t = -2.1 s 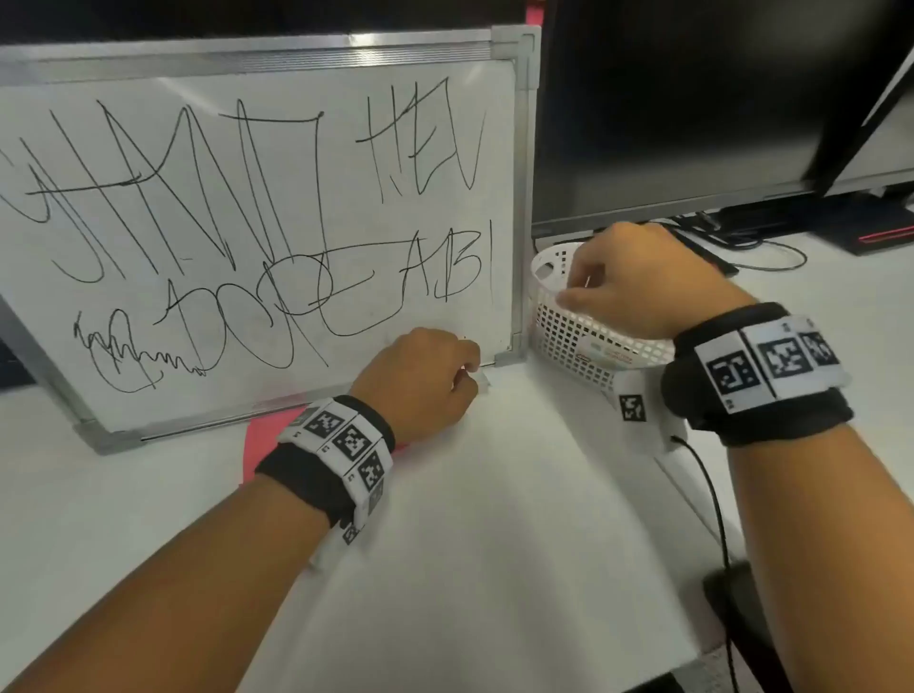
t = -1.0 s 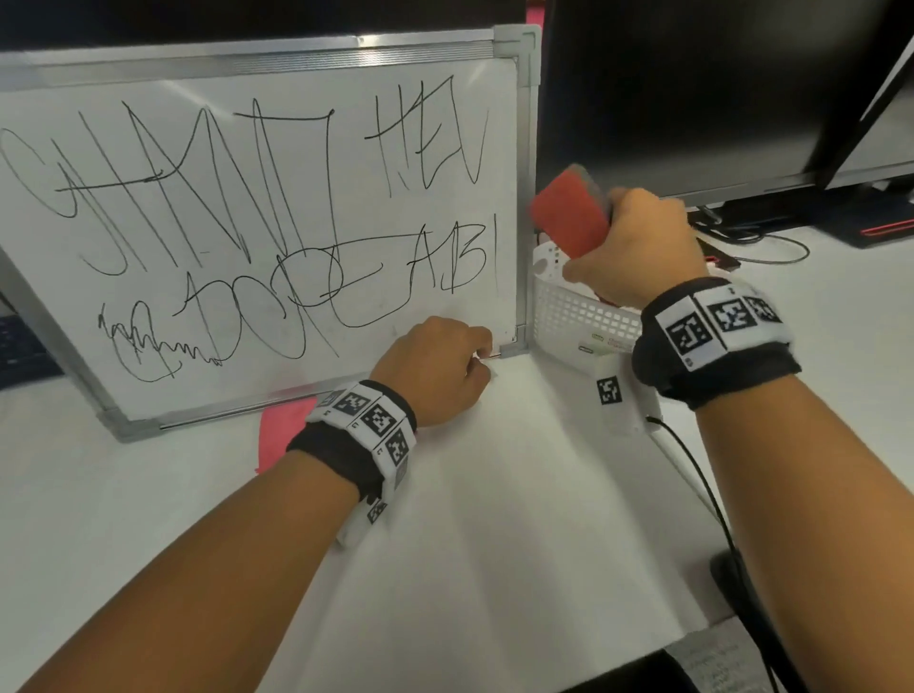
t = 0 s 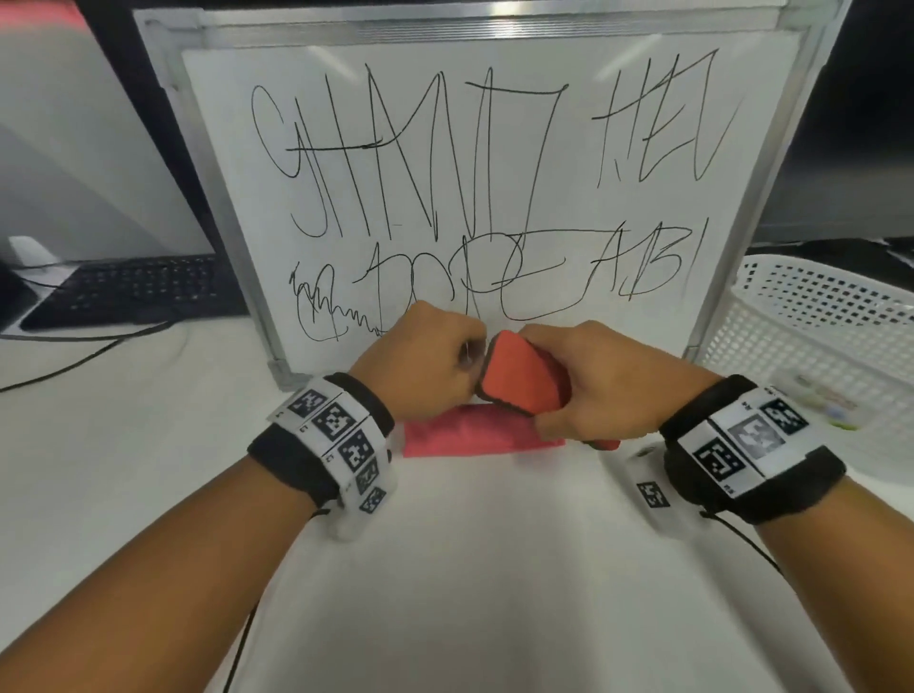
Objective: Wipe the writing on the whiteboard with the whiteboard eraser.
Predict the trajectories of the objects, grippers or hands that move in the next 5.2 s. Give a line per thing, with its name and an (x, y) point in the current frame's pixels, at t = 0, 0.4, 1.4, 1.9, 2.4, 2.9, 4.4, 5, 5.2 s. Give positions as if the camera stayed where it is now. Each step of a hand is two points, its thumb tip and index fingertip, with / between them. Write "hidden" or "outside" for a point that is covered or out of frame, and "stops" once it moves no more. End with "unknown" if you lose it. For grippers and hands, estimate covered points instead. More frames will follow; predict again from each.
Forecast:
red whiteboard eraser: (537, 383) (529, 390) (457, 353) (365, 392) (348, 395) (325, 387) (314, 378) (315, 400) (314, 386)
left hand: (483, 363)/(473, 372) (473, 368)/(501, 343) (390, 323)/(403, 308) (289, 308)/(298, 289) (339, 339)/(327, 341) (310, 327)/(298, 316) (352, 336)/(293, 332) (361, 356)/(295, 353) (356, 343)/(293, 339)
right hand: (532, 422)/(526, 382) (519, 428)/(501, 349) (449, 399)/(448, 320) (345, 408)/(369, 356) (327, 403)/(368, 366) (316, 482)/(319, 377) (384, 425)/(417, 410) stops

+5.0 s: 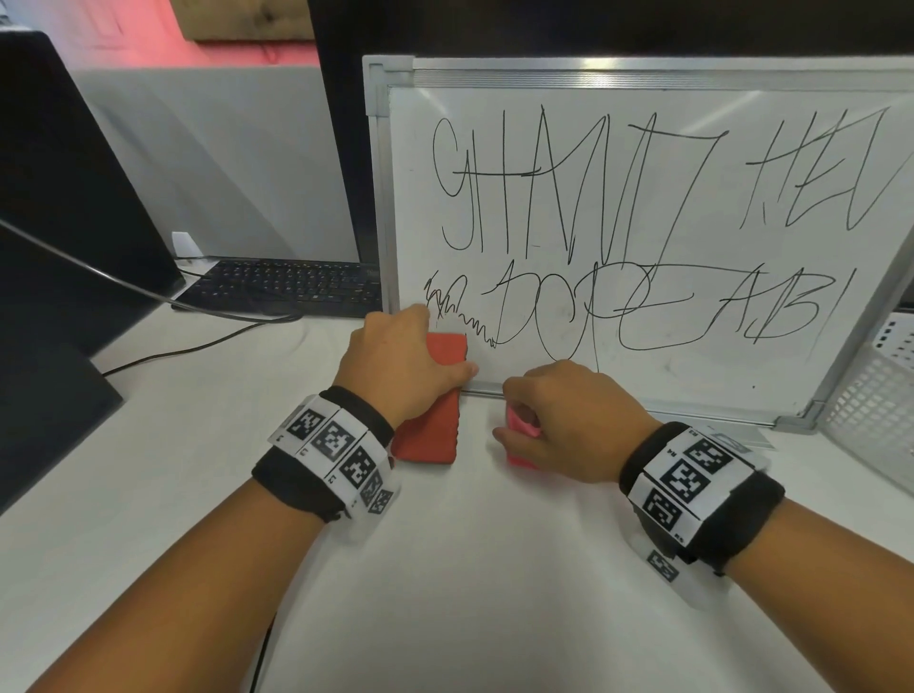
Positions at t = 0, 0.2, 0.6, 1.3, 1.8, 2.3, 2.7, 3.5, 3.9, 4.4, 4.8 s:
red whiteboard eraser: (433, 399) (435, 385) (429, 391) (430, 404) (481, 402) (491, 394) (489, 397) (493, 393) (499, 391) (506, 409) (529, 416)
left hand: (478, 363)/(422, 353) (477, 351)/(424, 339) (473, 353)/(418, 342) (475, 365)/(424, 353) (499, 351)/(453, 347) (461, 367)/(455, 358) (465, 374)/(456, 365) (471, 363)/(461, 358) (480, 363)/(467, 357) (486, 380)/(475, 375) (460, 357)/(472, 361)
right hand: (495, 429)/(529, 420) (494, 429)/(529, 420) (495, 429)/(532, 420) (494, 428)/(531, 420) (478, 437)/(501, 385) (497, 419)/(513, 396) (497, 414)/(508, 393) (500, 407)/(511, 389) (509, 406)/(518, 389) (514, 417)/(523, 402) (539, 422)/(546, 407)

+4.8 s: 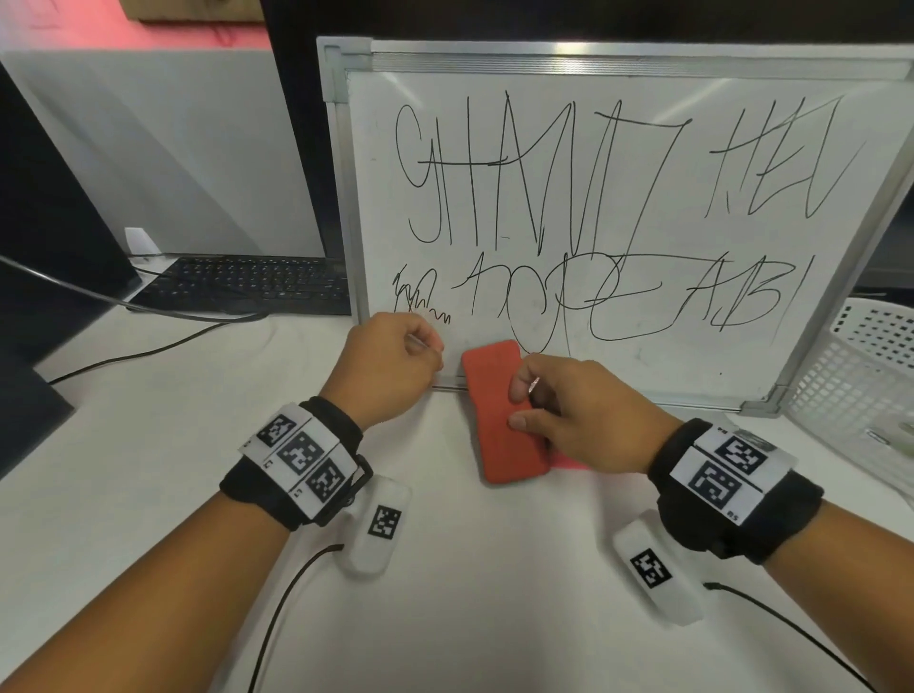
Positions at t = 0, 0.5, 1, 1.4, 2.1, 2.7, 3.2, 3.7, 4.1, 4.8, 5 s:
red whiteboard eraser: (503, 412) (534, 406) (538, 411) (542, 403) (627, 370) (639, 365) (657, 362) (677, 358) (682, 355) (709, 385) (695, 365)
left hand: (432, 353)/(444, 357) (461, 389)/(459, 397) (463, 395)/(464, 403) (507, 382)/(521, 366) (508, 378)/(528, 376) (493, 378)/(506, 376) (485, 400)/(478, 404) (493, 418)/(485, 423) (496, 411)/(492, 419) stops
right hand: (512, 417)/(520, 402) (542, 414)/(550, 400) (547, 412)/(556, 399) (551, 402)/(555, 387) (658, 382)/(623, 377) (671, 400)/(638, 369) (683, 396)/(656, 363) (699, 390)/(682, 357) (700, 389)/(693, 352) (676, 402)/(703, 345) (679, 400)/(694, 338)

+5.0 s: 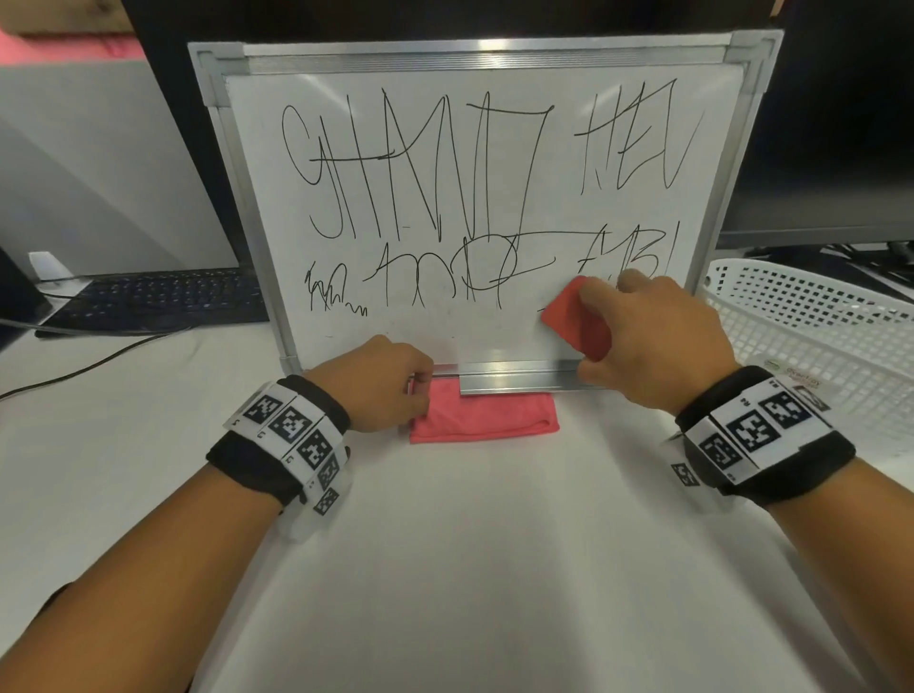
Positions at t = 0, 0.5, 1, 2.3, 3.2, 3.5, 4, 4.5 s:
red whiteboard eraser: (591, 329) (581, 322) (597, 323) (617, 316) (636, 326) (647, 337) (658, 339) (663, 366)
right hand: (581, 362)/(589, 305) (596, 357)/(578, 302) (614, 354)/(599, 304) (610, 358)/(629, 296) (615, 364)/(642, 302) (624, 367)/(651, 307) (624, 360)/(663, 302) (622, 354)/(667, 320)

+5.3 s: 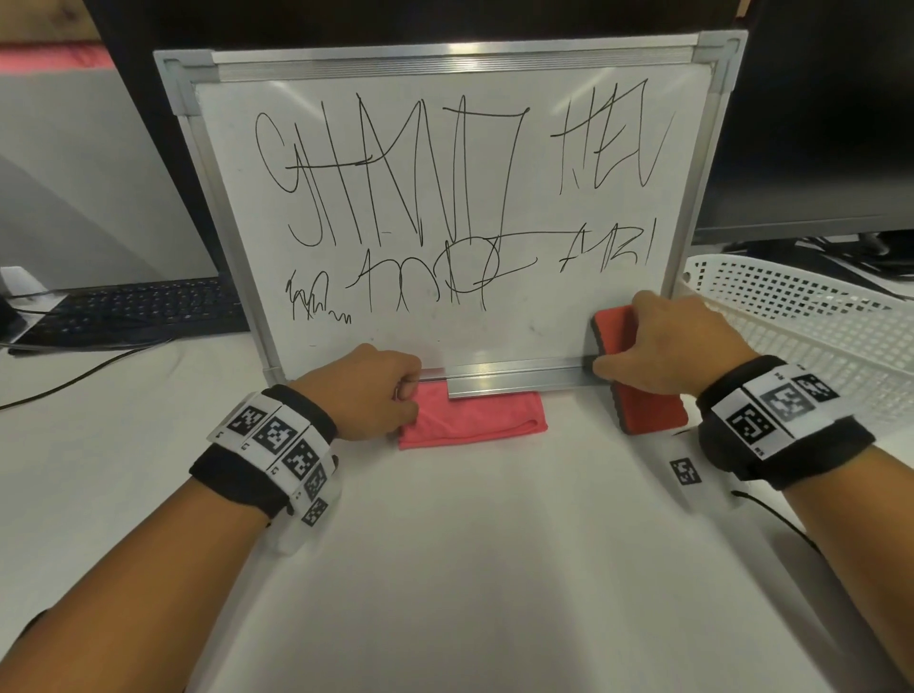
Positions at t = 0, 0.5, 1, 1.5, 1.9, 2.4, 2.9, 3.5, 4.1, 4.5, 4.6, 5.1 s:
red whiteboard eraser: (637, 369) (650, 375) (645, 327) (623, 366) (622, 343) (558, 331) (498, 351) (488, 345) (496, 340) (511, 328) stops
right hand: (597, 361)/(639, 327) (603, 366)/(642, 335) (600, 319)/(642, 285) (578, 357)/(616, 328) (580, 335)/(618, 293) (523, 332)/(556, 290) (476, 364)/(503, 326) (463, 345)/(495, 304) (469, 337)/(502, 296) (512, 360)/(501, 303) (518, 359)/(500, 310) (534, 359)/(491, 322)

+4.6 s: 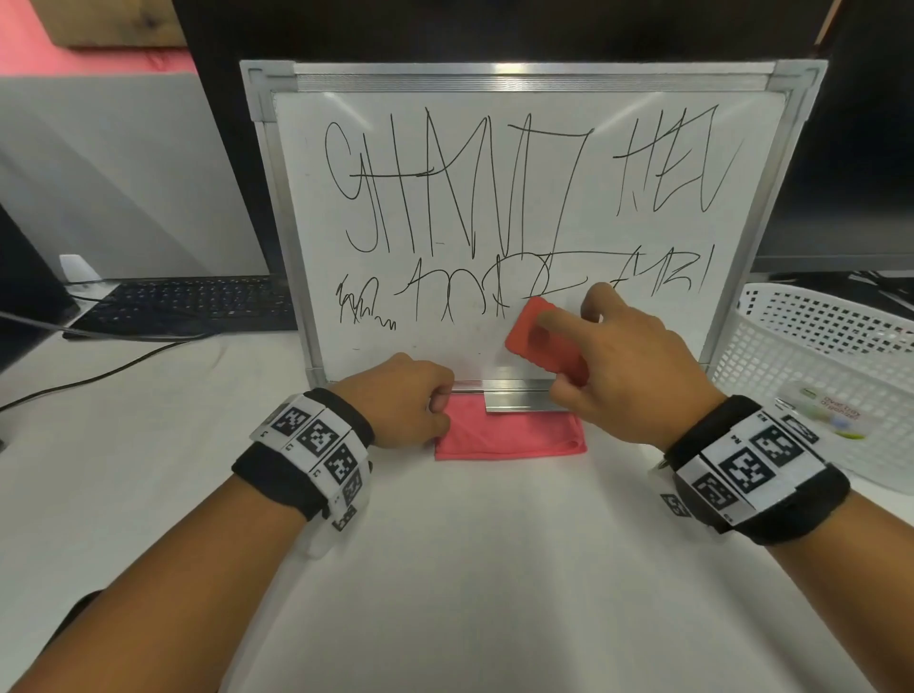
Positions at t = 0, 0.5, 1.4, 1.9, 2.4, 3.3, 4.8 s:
red whiteboard eraser: (557, 346) (552, 347) (566, 323) (549, 350) (536, 350) (525, 346) (488, 335)
left hand: (445, 419)/(434, 414) (447, 422)/(435, 415) (446, 421)/(434, 414) (445, 421)/(434, 415) (444, 419)/(433, 414) (443, 418)/(433, 414) (417, 410)/(408, 412)
right hand: (564, 378)/(548, 327) (578, 379)/(536, 338) (586, 358)/(553, 308) (563, 381)/(529, 339) (553, 381)/(517, 343) (548, 375)/(520, 343) (506, 370)/(485, 327)

